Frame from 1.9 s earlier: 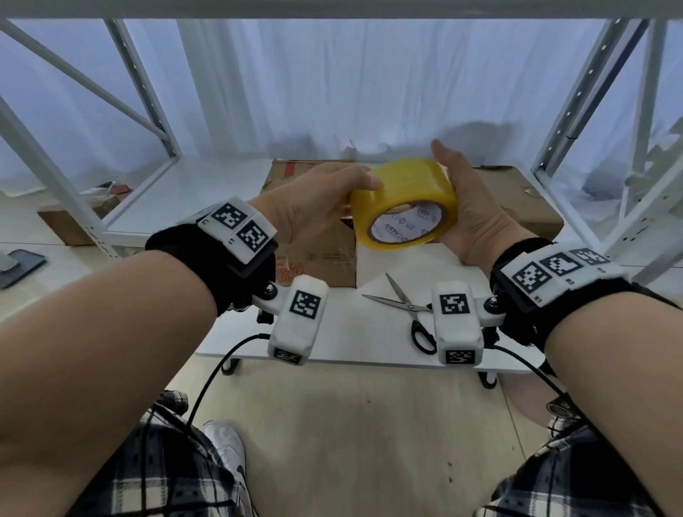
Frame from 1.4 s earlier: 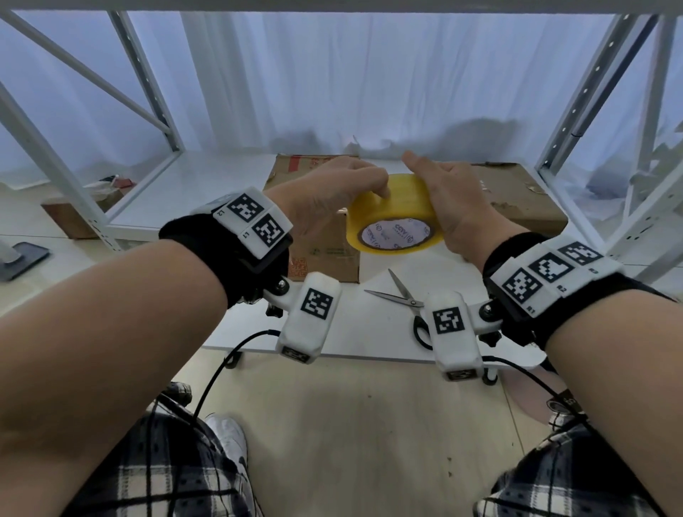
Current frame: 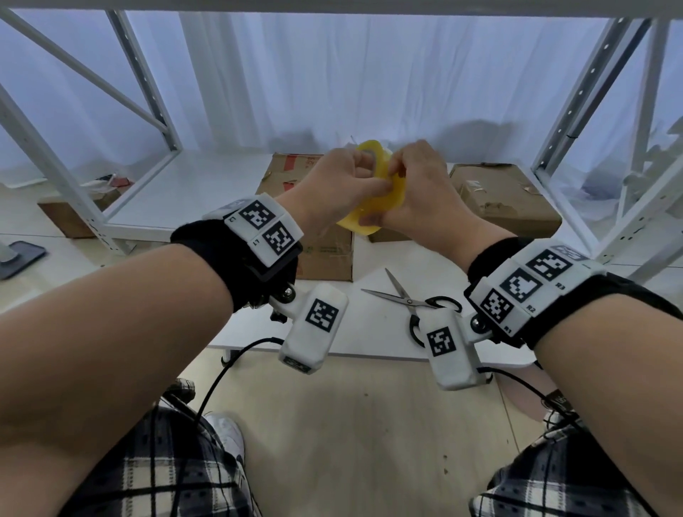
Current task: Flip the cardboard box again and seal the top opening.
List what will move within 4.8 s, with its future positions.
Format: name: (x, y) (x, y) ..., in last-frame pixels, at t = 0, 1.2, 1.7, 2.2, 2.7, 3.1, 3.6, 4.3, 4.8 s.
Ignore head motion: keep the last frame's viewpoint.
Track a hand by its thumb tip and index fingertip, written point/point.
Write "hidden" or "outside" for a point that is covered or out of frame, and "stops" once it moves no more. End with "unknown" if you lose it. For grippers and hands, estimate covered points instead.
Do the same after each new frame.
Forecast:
yellow packing tape roll: (374, 189) (361, 186) (363, 187) (364, 188) (357, 192) (360, 200) (358, 201) (365, 194) (363, 199)
left hand: (392, 186)/(390, 183) (377, 185)/(364, 186) (377, 185)/(371, 183) (380, 181)/(378, 178) (376, 182)/(372, 181) (375, 191)/(376, 181) (374, 192)/(373, 187) (377, 183)/(380, 176) (379, 189)/(370, 189)
right hand: (363, 222)/(387, 172) (346, 210)/(378, 172) (347, 212)/(383, 165) (345, 210)/(373, 154) (376, 189)/(372, 151) (389, 167)/(389, 167) (387, 166)/(386, 166) (394, 161)/(387, 151) (397, 169)/(402, 171)

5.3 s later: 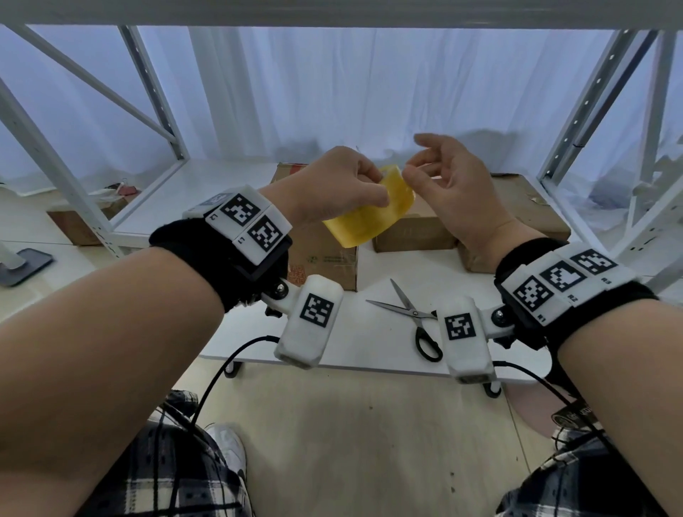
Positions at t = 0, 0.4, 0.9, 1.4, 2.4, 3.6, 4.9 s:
yellow packing tape roll: (371, 210) (367, 212) (337, 208) (300, 237) (316, 308) (334, 319) (340, 326)
left hand: (388, 198)/(385, 194) (388, 194)/(385, 191) (359, 197)/(355, 168) (329, 222)/(321, 198) (355, 275)/(367, 242) (358, 285)/(343, 269) (370, 300)/(379, 266)
right hand: (404, 172)/(406, 150) (401, 167)/(401, 170) (383, 173)/(379, 190) (335, 205)/(347, 209) (373, 233)/(376, 235) (362, 244)/(362, 245) (414, 330)/(427, 305)

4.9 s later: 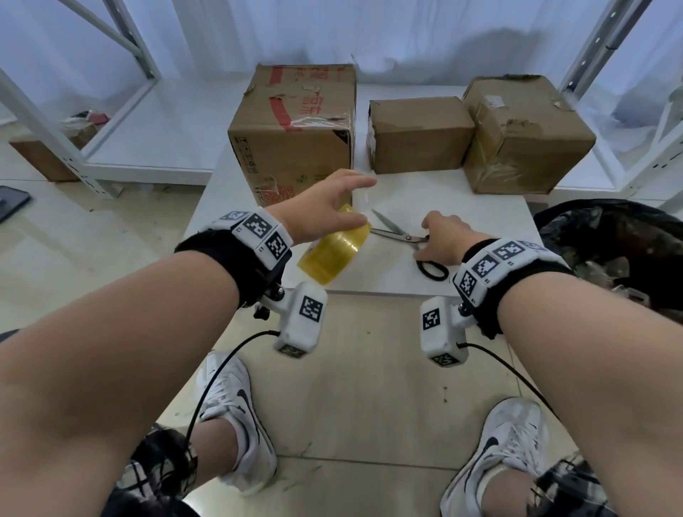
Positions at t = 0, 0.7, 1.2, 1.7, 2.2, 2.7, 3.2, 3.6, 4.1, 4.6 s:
yellow packing tape roll: (334, 248) (320, 255) (321, 253) (319, 258) (318, 260) (315, 263) (333, 261) (346, 259) (377, 261) (374, 243)
black-handled scissors: (412, 240) (421, 247) (431, 253) (403, 252) (410, 246) (421, 251) (436, 242) stops
clear tape strip: hidden hidden hidden hidden hidden hidden (379, 207) (400, 205) (464, 179) (394, 111)
left hand: (366, 218)/(376, 181) (354, 226)/(362, 185) (356, 229)/(358, 182) (355, 237)/(358, 186) (354, 237)/(362, 190) (353, 246)/(361, 190) (373, 244)/(383, 189) (385, 246)/(404, 192) (405, 255)/(448, 182) (364, 130)/(362, 135)
right hand: (414, 254)/(428, 228) (428, 263)/(435, 246) (416, 276)/(424, 268) (391, 269)/(397, 260) (403, 274)/(413, 261) (418, 280)/(429, 261) (441, 229)/(457, 223) (401, 208)/(404, 213) (491, 173)/(494, 170) (404, 108)/(415, 113)

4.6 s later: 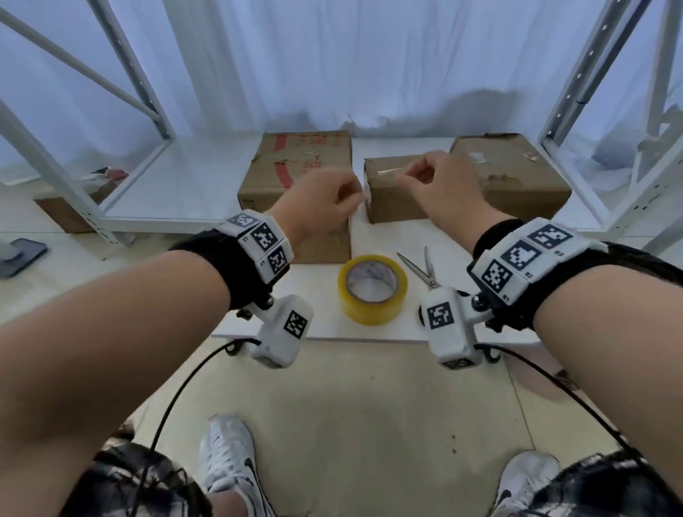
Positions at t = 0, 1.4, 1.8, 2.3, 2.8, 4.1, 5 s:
large cardboard box with red print: (298, 192) (298, 192) (298, 192) (298, 192) (298, 192) (286, 170) (270, 158)
clear tape strip: (382, 174) (315, 175) (316, 183) (315, 188) (337, 180) hidden hidden
left hand: (356, 191)/(355, 194) (315, 170)/(310, 186) (320, 181)/(307, 190) (317, 179)/(300, 176) (331, 173)/(333, 179) (248, 149)/(233, 144) (362, 164)/(353, 153)
right hand: (390, 171)/(401, 175) (317, 170)/(335, 185) (313, 174)/(328, 181) (305, 178)/(329, 172) (344, 170)/(344, 170) (323, 154)/(325, 153) (411, 170)/(405, 163)

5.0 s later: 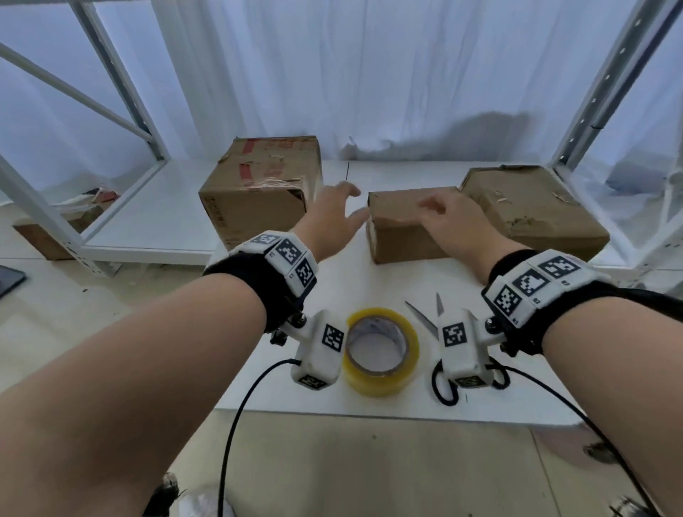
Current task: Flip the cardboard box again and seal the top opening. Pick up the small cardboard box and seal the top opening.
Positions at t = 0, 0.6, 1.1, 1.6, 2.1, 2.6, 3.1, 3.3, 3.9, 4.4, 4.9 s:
left hand: (368, 208)/(357, 193) (387, 219)/(370, 231) (367, 242)/(346, 227) (379, 242)/(366, 211) (369, 244)/(362, 229) (375, 253)/(369, 251) (365, 250)/(361, 247) (366, 248)/(361, 248) (369, 250)/(364, 242) (376, 240)/(357, 235) (369, 235)/(354, 235)
right hand: (425, 215)/(417, 205) (433, 224)/(458, 197) (433, 236)/(456, 219) (408, 268)/(429, 189) (415, 269)/(424, 196) (396, 264)/(418, 193) (396, 256)/(417, 193) (396, 250)/(417, 194) (393, 252)/(417, 194) (389, 248)/(420, 196) (416, 243)/(479, 196)

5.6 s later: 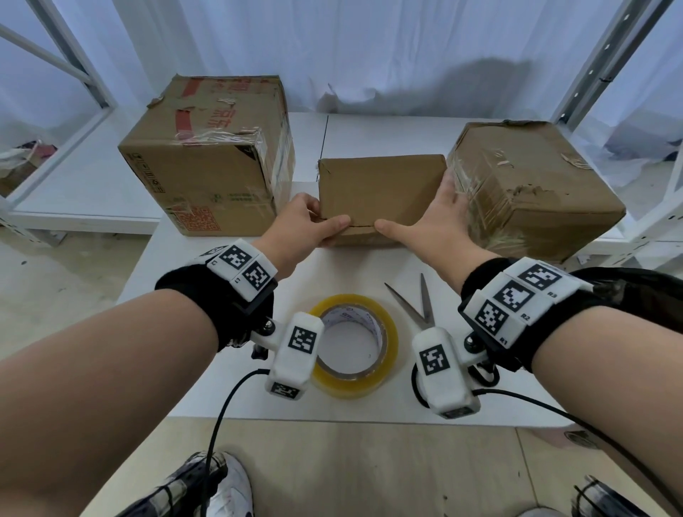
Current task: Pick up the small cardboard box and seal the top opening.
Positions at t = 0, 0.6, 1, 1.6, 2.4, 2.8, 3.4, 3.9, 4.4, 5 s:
small plain cardboard box: (382, 199) (387, 212) (388, 213) (391, 215) (391, 214) (389, 214) (387, 220) stops
left hand: (347, 216)/(326, 212) (343, 224)/(347, 205) (365, 226)/(359, 219) (371, 226)/(388, 211) (370, 220)/(369, 216) (364, 213)/(365, 214) (363, 219)/(365, 215) (357, 242)/(361, 214) (360, 237)/(360, 214) (362, 214)/(367, 211)
right hand: (378, 219)/(451, 169) (383, 222)/(376, 215) (382, 236)/(385, 230) (397, 237)/(388, 229) (398, 229)/(387, 231) (411, 231)/(385, 225) (382, 215)/(385, 216) (370, 216)/(374, 221) (386, 223)/(388, 224) (399, 224)/(391, 225)

